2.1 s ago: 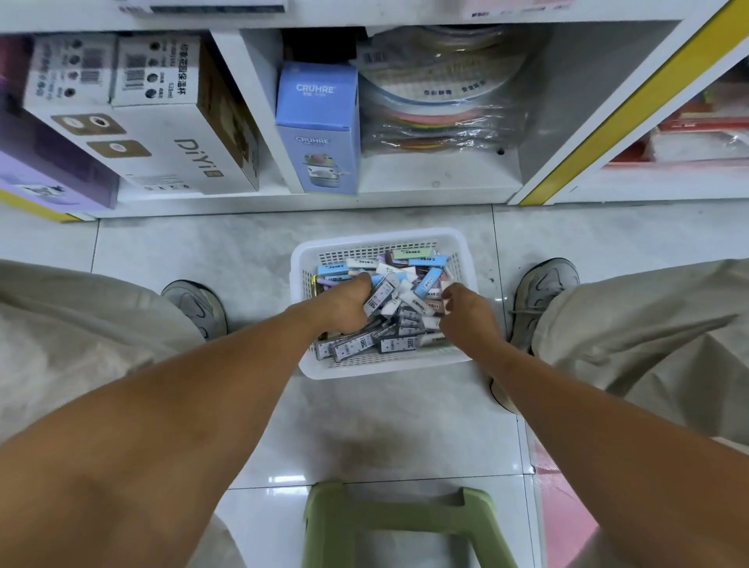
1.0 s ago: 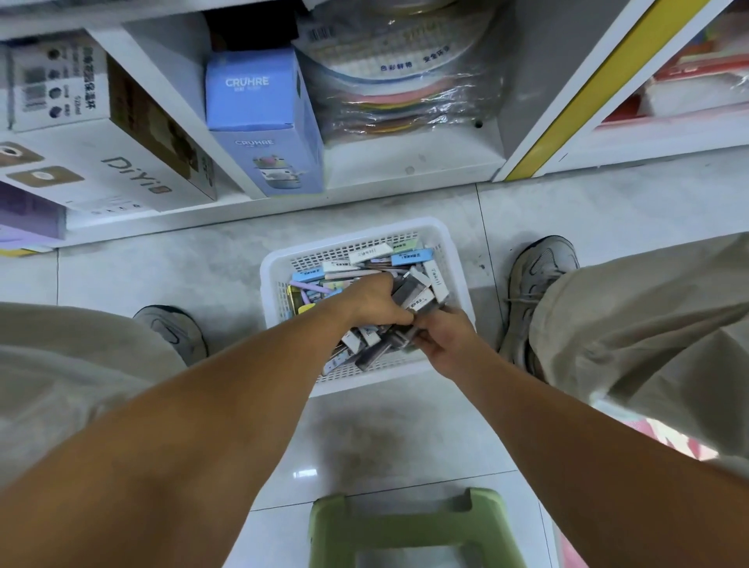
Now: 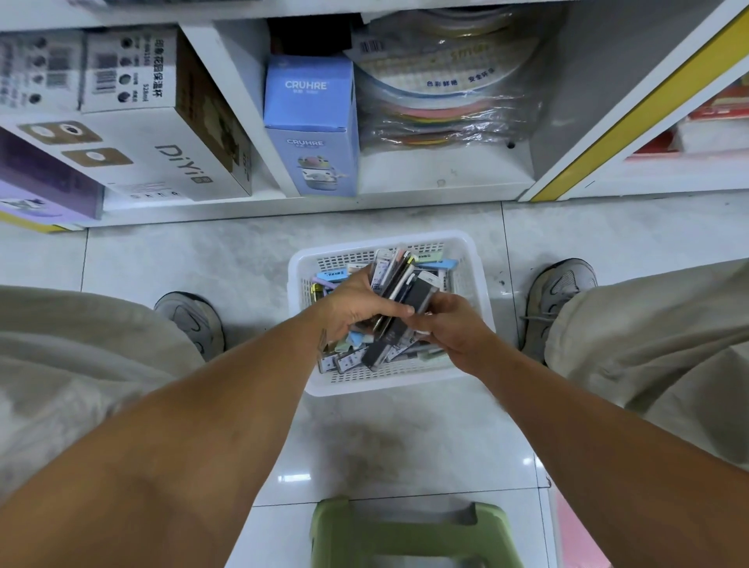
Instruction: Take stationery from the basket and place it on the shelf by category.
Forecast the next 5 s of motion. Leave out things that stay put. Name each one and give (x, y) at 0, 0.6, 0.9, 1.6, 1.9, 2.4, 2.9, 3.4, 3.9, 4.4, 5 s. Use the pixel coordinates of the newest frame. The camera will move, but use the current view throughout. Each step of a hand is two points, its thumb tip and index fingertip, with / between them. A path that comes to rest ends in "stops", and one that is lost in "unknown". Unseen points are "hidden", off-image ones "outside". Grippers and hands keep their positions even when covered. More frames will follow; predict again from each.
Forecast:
bundle of pencil lead cases: (396, 300) (388, 302) (387, 278) outside outside hidden hidden hidden hidden hidden hidden
left hand: (413, 316)/(400, 283) (386, 332)/(375, 302) (391, 311)/(400, 281) outside outside unknown
right hand: (400, 324)/(401, 300) (422, 295)/(440, 307) (413, 282)/(420, 290) outside unknown

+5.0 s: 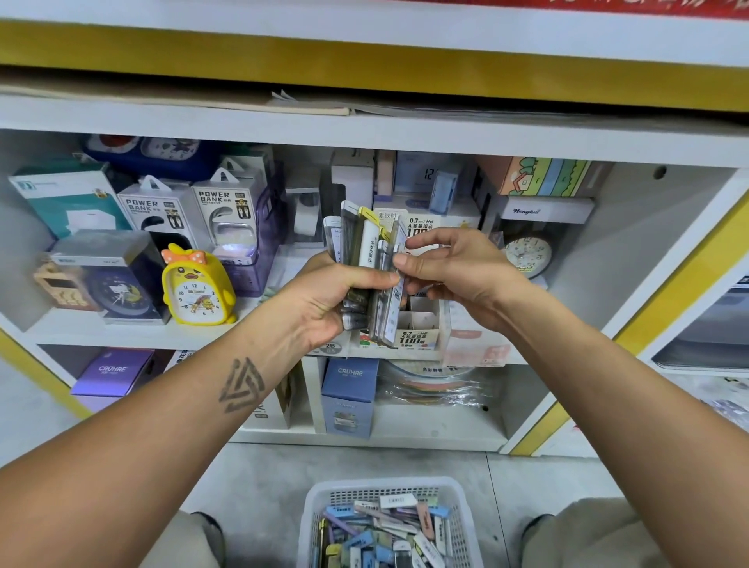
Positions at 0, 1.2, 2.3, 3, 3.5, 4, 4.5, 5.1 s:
white-capped lead case: (394, 281) (424, 281) hidden hidden hidden hidden hidden hidden
white-capped lead case: hidden (394, 261) (424, 278) hidden hidden hidden hidden hidden
white-capped lead case: hidden (376, 306) (377, 294) (416, 291) (427, 272) (422, 280) hidden hidden
yellow-capped lead case: hidden hidden hidden (380, 276) (377, 275) (377, 276) (377, 279) (401, 293)
white eraser: (370, 244) (365, 242) (360, 240) (362, 238) (359, 238) (361, 237) (361, 240) (383, 252)
left hand: (400, 291)/(398, 264) (392, 294)/(397, 270) (388, 286)/(391, 271) (391, 283)/(394, 272) (386, 285)/(388, 273) (389, 290)/(394, 275) (387, 288)/(395, 277) (405, 302)/(417, 290)
right hand: (396, 262)/(407, 250) (435, 249)/(427, 241) (445, 257)/(437, 256) (425, 256)/(431, 246) (440, 245)/(438, 236) (439, 263)/(421, 245) (415, 280)/(410, 274) (407, 245)/(412, 252)

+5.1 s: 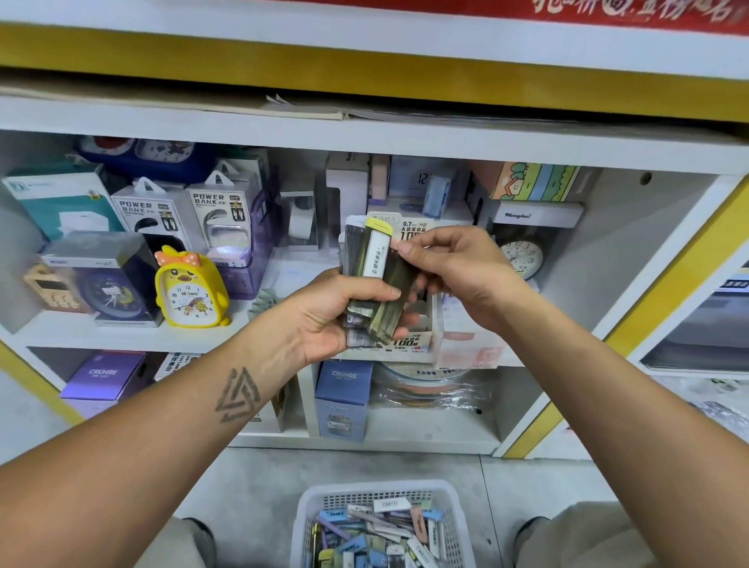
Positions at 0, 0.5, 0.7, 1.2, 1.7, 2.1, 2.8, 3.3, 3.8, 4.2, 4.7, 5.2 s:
bundle of pencil lead cases: (365, 276) (322, 256) (310, 253) (297, 260) (309, 270) (329, 281) (333, 268) (299, 266) (231, 262) (200, 267) stops
yellow-capped lead case: (393, 295) (428, 279) (401, 293) (370, 270) (367, 279) hidden hidden hidden hidden hidden hidden hidden
white eraser: (376, 254) (329, 233) (316, 230) (304, 235) (317, 248) (347, 259) (376, 277) (353, 278) (334, 267) (315, 283) (285, 305) (281, 311)
yellow-capped lead case: hidden hidden hidden hidden hidden hidden (345, 256) (308, 251) (235, 240) (202, 245) stops
left hand: (397, 304)/(410, 292) (360, 275)/(357, 271) (349, 274)/(343, 267) (333, 279)/(327, 269) (343, 297)/(334, 279) (371, 307)/(362, 291) (371, 266)/(370, 270) (337, 265)/(332, 269) (267, 253)/(260, 259) (238, 257)/(235, 261) (238, 262)/(234, 267) (238, 265)/(233, 269)
right hand: (399, 248)/(405, 254) (441, 241)/(446, 243) (412, 263)/(419, 262) (378, 249)/(385, 251) (386, 267)/(379, 271) (352, 235)/(359, 242) (388, 265)/(387, 253) (353, 282)/(343, 266) (332, 262)/(332, 251) (328, 279)/(317, 264) (294, 294)/(288, 280) (308, 304)/(276, 295)

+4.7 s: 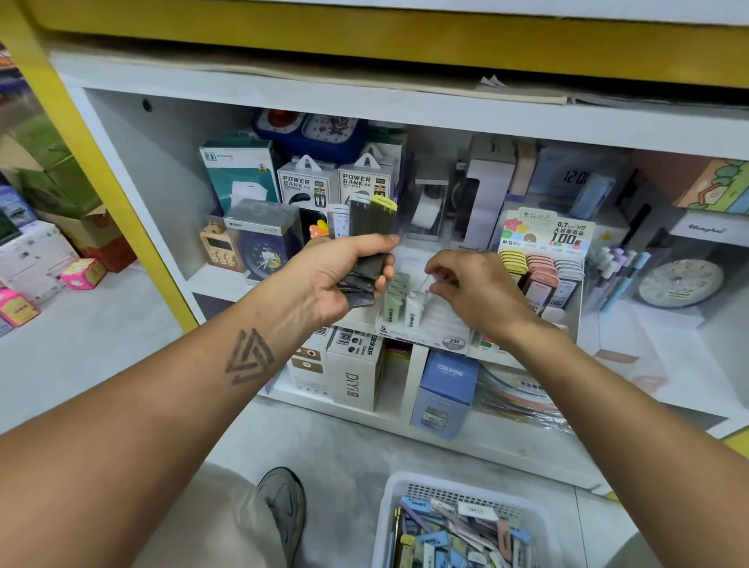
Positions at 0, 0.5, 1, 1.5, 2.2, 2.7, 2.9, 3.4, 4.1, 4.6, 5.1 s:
bundle of pencil lead cases: (365, 246) (364, 248) (443, 269) (453, 260) (451, 262) (472, 275) (480, 282) (450, 269) (495, 275) (508, 282) (507, 280)
yellow-capped lead case: (378, 227) (378, 228) (476, 251) (557, 285) (522, 287) (517, 290) (517, 290) (517, 290) hidden hidden hidden
white-capped lead case: hidden hidden (453, 254) (464, 254) (465, 258) (486, 274) (502, 280) (540, 277) (588, 277) (581, 279) (582, 284)
white-capped lead case: hidden hidden (430, 247) (435, 237) (434, 239) (460, 251) (474, 252) (438, 241) (483, 247) (494, 252) (495, 249)
pink-capped lead case: hidden hidden hidden hidden hidden hidden hidden (461, 270) (505, 280) (518, 286) (518, 284)
left hand: (402, 245)/(392, 249) (402, 248)/(392, 252) (490, 251)/(474, 269) (487, 234)/(476, 248) (489, 240)/(475, 255) (510, 250)/(499, 277) (518, 248)/(508, 281) (480, 239)/(465, 261) (525, 247)/(519, 272) (539, 255)/(529, 278) (541, 254)/(530, 275)
right hand: (433, 284)/(428, 268) (443, 296)/(411, 282) (482, 240)/(481, 243) (567, 258)/(569, 249) (527, 267)/(526, 258) (530, 241)/(517, 234) (525, 252)/(529, 247) (564, 267)/(563, 257) (616, 254)/(611, 241) (611, 249)/(600, 246) (610, 256)/(600, 254)

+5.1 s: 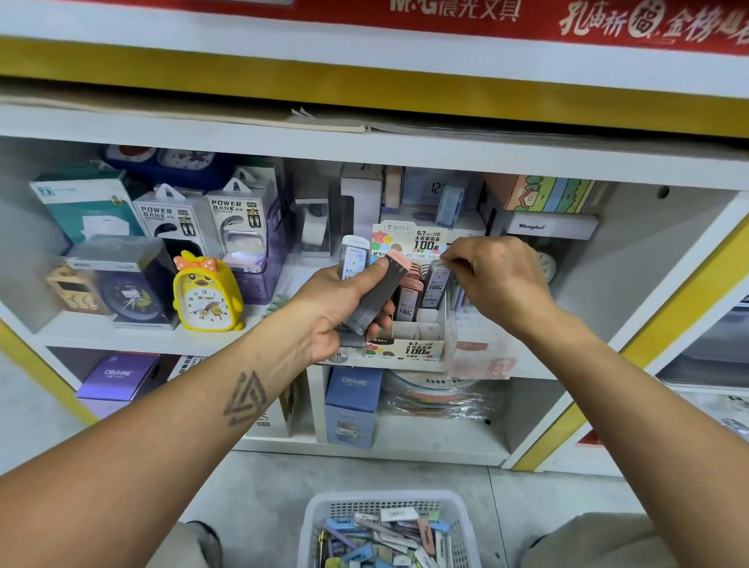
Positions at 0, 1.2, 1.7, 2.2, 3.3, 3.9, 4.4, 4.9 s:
bundle of pencil lead cases: (366, 290) (371, 299) (370, 300) (390, 328) (360, 299) (349, 302) (332, 293) (338, 298)
white-capped lead case: (435, 285) (430, 295) (429, 300) hidden hidden hidden hidden hidden
white-capped lead case: (353, 262) (362, 269) (362, 269) (388, 288) (429, 306) stops
pink-capped lead case: (377, 293) (381, 301) (381, 302) (396, 333) (370, 297) (410, 280) (424, 281) (406, 299)
blue eraser: hidden hidden hidden hidden hidden (370, 294) (350, 282) (360, 287)
left hand: (389, 263)/(388, 283) (397, 269)/(394, 291) (397, 268)/(396, 291) (428, 299)/(422, 320) (389, 272)/(387, 290) (372, 276)/(375, 287) (353, 268)/(358, 274) (365, 273)/(370, 283)
right hand: (452, 258)/(446, 257) (456, 285)/(443, 297) (453, 284)/(433, 288) (392, 273)/(396, 272) (452, 260)/(443, 259) (441, 256)/(434, 248) (433, 262)/(429, 258) (424, 278)/(419, 279)

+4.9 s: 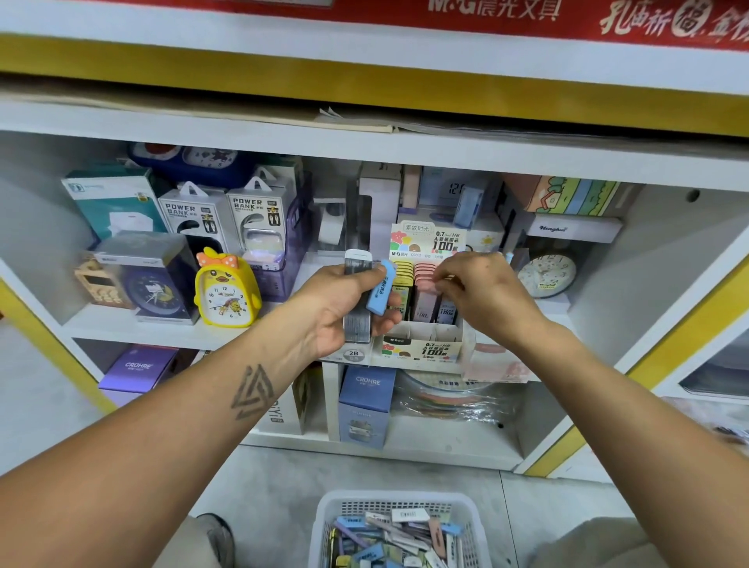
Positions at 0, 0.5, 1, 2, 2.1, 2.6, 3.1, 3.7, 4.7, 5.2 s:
bundle of pencil lead cases: (358, 297) (375, 305) (308, 293) (249, 296) (250, 297) (256, 299) (282, 298) (265, 297) (280, 313) (281, 328)
blue eraser: (382, 287) (409, 300) (389, 287) (340, 314) (333, 321) (333, 338) stops
green eraser: hidden hidden hidden (273, 287) (275, 288) (279, 291) (317, 303) (320, 288) (318, 284) (304, 297)
left hand: (385, 273)/(390, 283) (406, 293)/(416, 298) (325, 273)/(324, 273) (282, 272)/(280, 273) (284, 274)/(283, 276) (286, 291)/(290, 286) (319, 308)/(325, 295) (301, 304)/(299, 291) (254, 327)/(279, 317) (250, 335)/(298, 308)
right hand: (443, 279)/(438, 280) (420, 278)/(419, 267) (408, 274)/(403, 266) (352, 297)/(344, 291) (348, 303)/(339, 299) (336, 321)/(326, 320) (329, 284)/(328, 274) (338, 282)/(338, 270) (331, 273)/(326, 264) (315, 284)/(311, 284)

